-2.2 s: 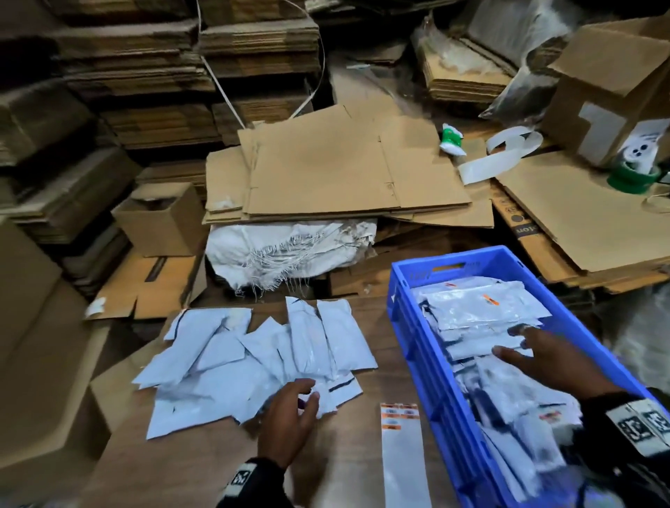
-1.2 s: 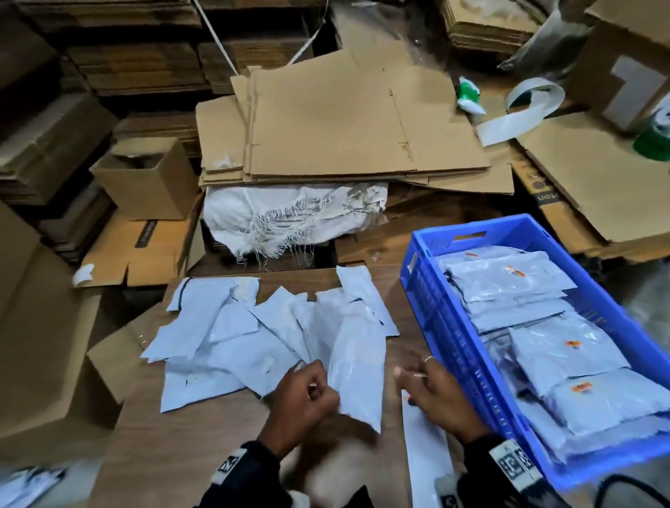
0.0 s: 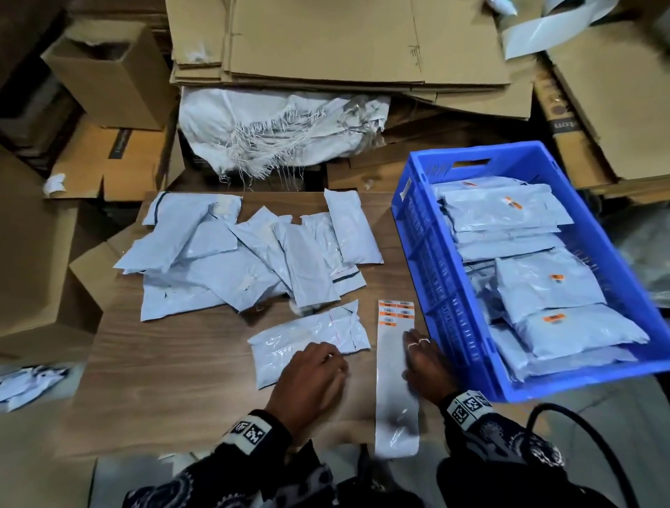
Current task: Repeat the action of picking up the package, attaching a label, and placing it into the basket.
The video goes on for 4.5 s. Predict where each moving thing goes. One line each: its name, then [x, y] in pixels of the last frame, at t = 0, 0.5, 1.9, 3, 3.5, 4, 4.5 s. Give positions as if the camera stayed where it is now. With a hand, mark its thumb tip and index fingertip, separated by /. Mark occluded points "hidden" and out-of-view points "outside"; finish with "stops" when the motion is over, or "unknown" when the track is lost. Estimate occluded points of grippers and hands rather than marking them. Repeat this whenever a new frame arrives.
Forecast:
white label backing strip: [396, 377] [395, 393] [392, 389] [380, 365] stops
small orange and white label: hidden hidden hidden [336, 323] [302, 338] hidden hidden
left hand: [341, 375]/[344, 371] [361, 418]/[368, 400] [362, 425]/[370, 405] [289, 358]/[293, 357] [284, 361]/[287, 339] [285, 360]/[288, 333] [281, 366]/[283, 342]
right hand: [404, 369]/[407, 333] [394, 353]/[386, 335] [380, 336]/[382, 339] [334, 315]/[333, 318] [298, 338]/[307, 328] [301, 341]/[313, 332] [296, 338]/[316, 334]

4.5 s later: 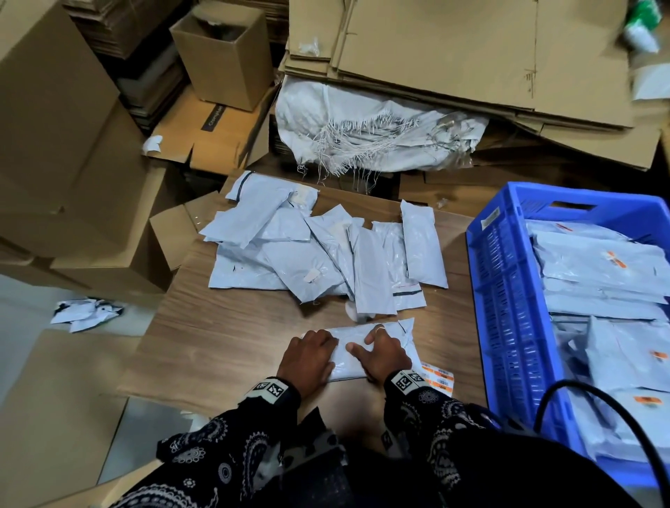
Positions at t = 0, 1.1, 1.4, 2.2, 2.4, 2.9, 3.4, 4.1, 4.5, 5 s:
white plastic mailer package: [364, 349] [419, 291] [498, 252] [613, 229] stops
white plastic mailer package: [373, 271] [373, 271] [373, 271] [373, 271] [373, 271] [373, 271] [377, 261] [382, 283] [361, 348] [355, 342]
small orange and white label: hidden [417, 290] [496, 252] [604, 227] [596, 228] stops
left hand: [329, 365]/[333, 342] [398, 333]/[398, 286] [471, 301]/[478, 246] [432, 294]/[433, 260] [417, 302]/[418, 276] [339, 294]/[336, 280] [333, 319]/[332, 308] [316, 307]/[319, 300] [334, 334]/[322, 316] [317, 349]/[320, 336]
right hand: [348, 342]/[367, 343] [457, 287]/[483, 275] [517, 263]/[520, 260] [593, 237]/[591, 244] [587, 232]/[581, 247] [633, 222]/[633, 225] [363, 295]/[376, 284] [391, 320]/[389, 316] [391, 373]/[391, 376] [456, 382]/[443, 374]

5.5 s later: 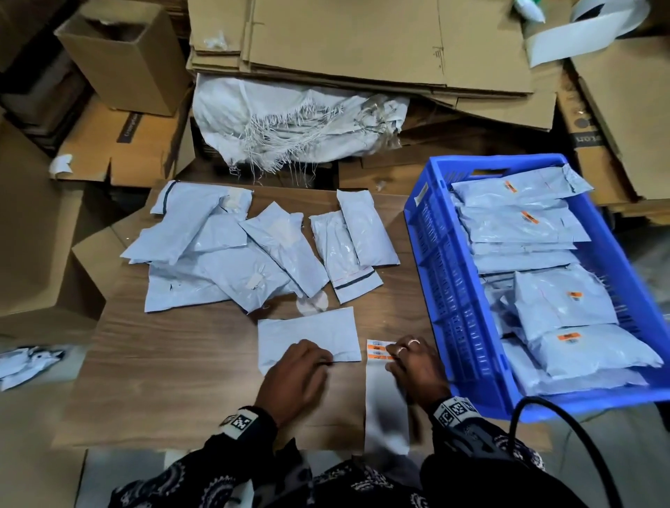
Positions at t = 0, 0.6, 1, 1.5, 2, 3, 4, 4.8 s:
white label backing strip: [386, 398] [403, 398] [402, 399] [397, 399] [414, 379] [413, 344] stops
small orange and white label: hidden hidden hidden [398, 343] [414, 323] [410, 328] [308, 333] [309, 333]
left hand: [325, 368]/[332, 361] [348, 439]/[370, 409] [346, 445]/[368, 413] [352, 433]/[368, 413] [382, 368]/[386, 349] [363, 326]/[368, 312] [276, 368]/[282, 353] [283, 376]/[294, 359]
right hand: [388, 364]/[388, 349] [392, 354]/[391, 354] [396, 347]/[394, 353] [406, 338]/[402, 344] [423, 318]/[416, 320] [412, 326]/[413, 317] [313, 336]/[307, 337] [306, 334]/[319, 324]

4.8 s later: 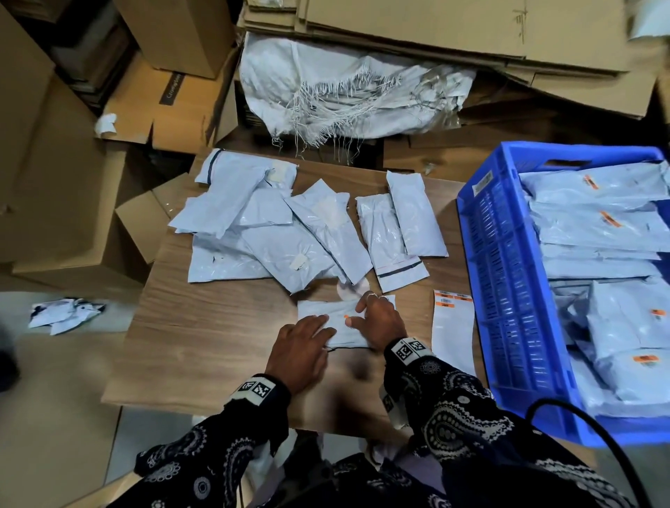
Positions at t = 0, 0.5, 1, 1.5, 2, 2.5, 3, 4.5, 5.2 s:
white plastic mailer package: [344, 323] [344, 323] [357, 324] [389, 319] [478, 237] [637, 213] [622, 228] stops
white plastic mailer package: [418, 215] [418, 215] [418, 215] [418, 215] [418, 215] [418, 215] [418, 215] [431, 214] [391, 355]
small orange and white label: [349, 319] [349, 321] [350, 323] [379, 320] [461, 241] [636, 204] [621, 224] stops
left hand: [322, 361]/[332, 344] [322, 360]/[332, 342] [329, 374]/[336, 317] [368, 356]/[361, 300] [465, 281]/[450, 223] [489, 270]/[483, 238] [458, 276]/[454, 253] [342, 373]/[342, 347] [360, 384]/[360, 362]
right hand: [345, 320]/[359, 312] [344, 314]/[362, 311] [404, 304]/[401, 304] [435, 292]/[437, 295] [485, 259]/[474, 263] [660, 218]/[658, 228] [644, 241]/[630, 257] [418, 251]/[434, 242] [412, 343]/[414, 321]

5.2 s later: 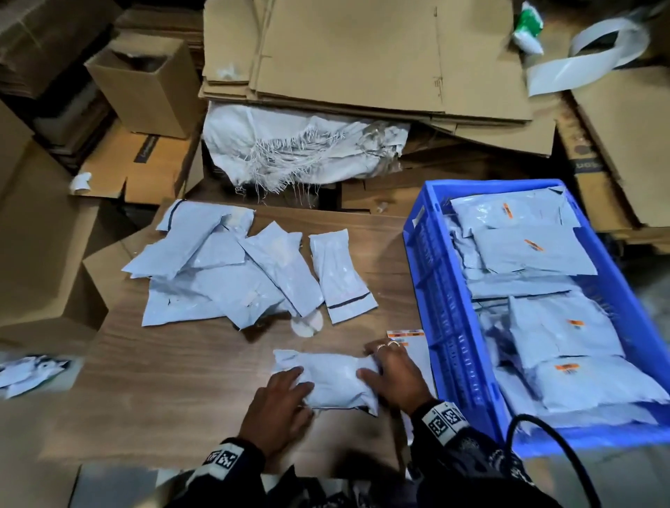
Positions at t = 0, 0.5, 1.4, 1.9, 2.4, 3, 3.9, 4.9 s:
white plastic mailer package: [327, 381] [328, 381] [328, 378] [300, 362] stops
white label backing strip: [418, 372] [411, 407] [399, 413] [398, 419] [397, 422] [399, 423] [357, 441] [322, 456]
left hand: [309, 418]/[311, 395] [307, 415]/[310, 395] [311, 414]/[311, 398] [372, 439]/[374, 442] [372, 445]/[373, 443] [370, 457]/[376, 441] [367, 394]/[365, 375] [338, 398]/[348, 389]
right hand: [361, 371]/[364, 350] [397, 355]/[394, 344] [394, 350]/[394, 350] [393, 353]/[395, 350] [402, 349]/[401, 352] [398, 351]/[400, 353] [382, 374]/[380, 367] [353, 394]/[349, 388]

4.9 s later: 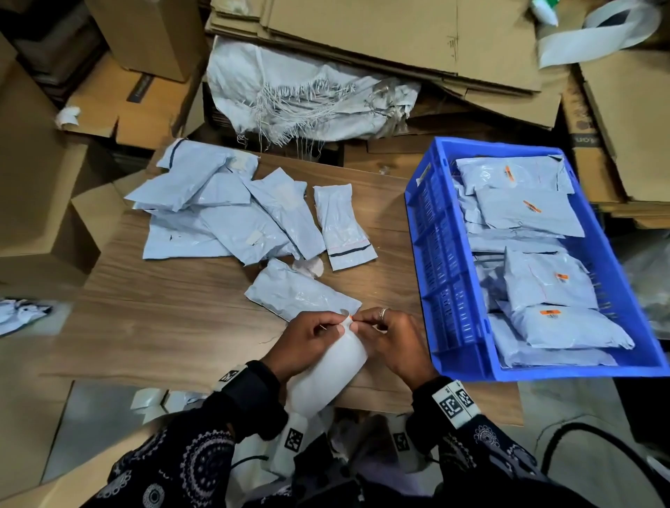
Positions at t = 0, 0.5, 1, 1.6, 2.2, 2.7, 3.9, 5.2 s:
white plastic mailer package: [300, 294] [300, 294] [300, 294] [300, 294] [300, 294] [298, 301] [306, 307] [316, 312]
white label backing strip: [329, 369] [323, 375] [318, 384] [307, 352] [217, 343] [192, 345] hidden hidden
small orange and white label: hidden [346, 324] [349, 331] [377, 284] [327, 291] [312, 298] [317, 309] [319, 308]
left hand: [341, 326]/[350, 322] [334, 333]/[344, 325] [337, 339]/[347, 332] [299, 306]/[303, 287] [195, 303]/[203, 289] [218, 287]/[230, 280] [282, 317]/[287, 316] [278, 302]/[289, 274]
right hand: [356, 324]/[352, 319] [353, 321]/[349, 327] [353, 330]/[348, 340] [388, 281]/[382, 283] [334, 291]/[327, 292] [309, 296]/[318, 293] [314, 308]/[329, 301] [342, 324]/[363, 320]

